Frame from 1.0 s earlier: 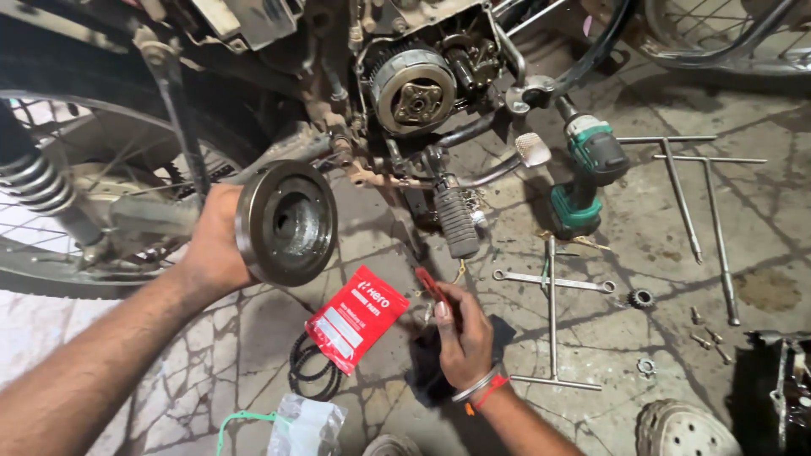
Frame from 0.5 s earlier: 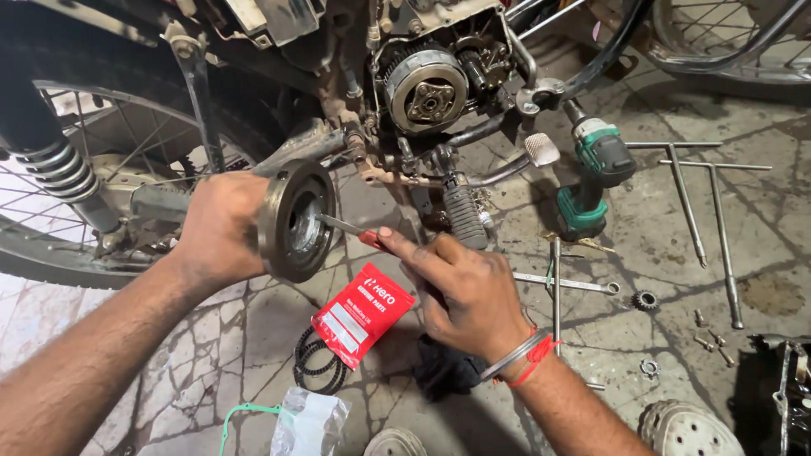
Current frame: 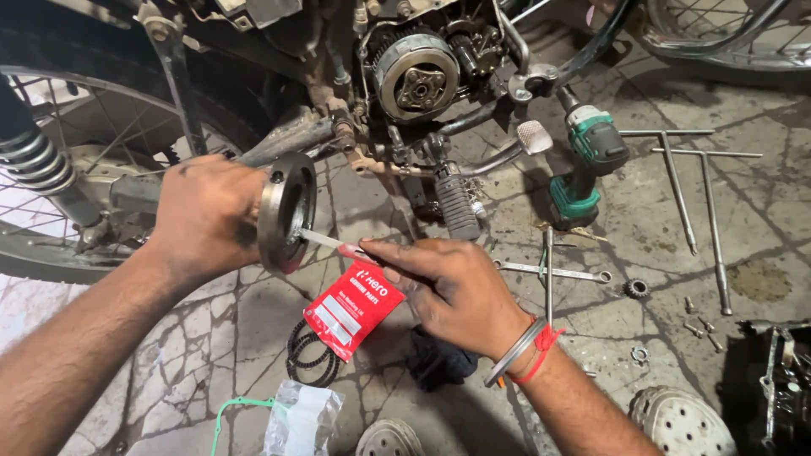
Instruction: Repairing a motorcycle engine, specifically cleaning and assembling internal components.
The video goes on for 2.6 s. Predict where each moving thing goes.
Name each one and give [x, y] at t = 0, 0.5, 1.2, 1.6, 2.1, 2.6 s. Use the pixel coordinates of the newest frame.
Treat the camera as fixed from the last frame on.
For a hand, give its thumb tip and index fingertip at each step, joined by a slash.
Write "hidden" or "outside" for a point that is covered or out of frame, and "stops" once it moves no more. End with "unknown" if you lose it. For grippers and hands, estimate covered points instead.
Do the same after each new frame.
round metal oil filter rotor: [288, 213] [286, 218] [288, 224] [286, 219] [334, 219] [373, 208]
red-handled screwdriver: [348, 251] [356, 267] [447, 250] [452, 294] [478, 308] [549, 345]
left hand: [291, 253]/[261, 208] [289, 253]/[268, 207] [294, 261]/[263, 211] [292, 249]/[271, 220] [291, 235]/[274, 181] [416, 237]/[407, 160]
right hand: [407, 283]/[366, 243] [398, 282]/[370, 259] [444, 266]/[442, 260] [458, 310]/[455, 286] [509, 312]/[507, 287] [432, 163]/[413, 184]

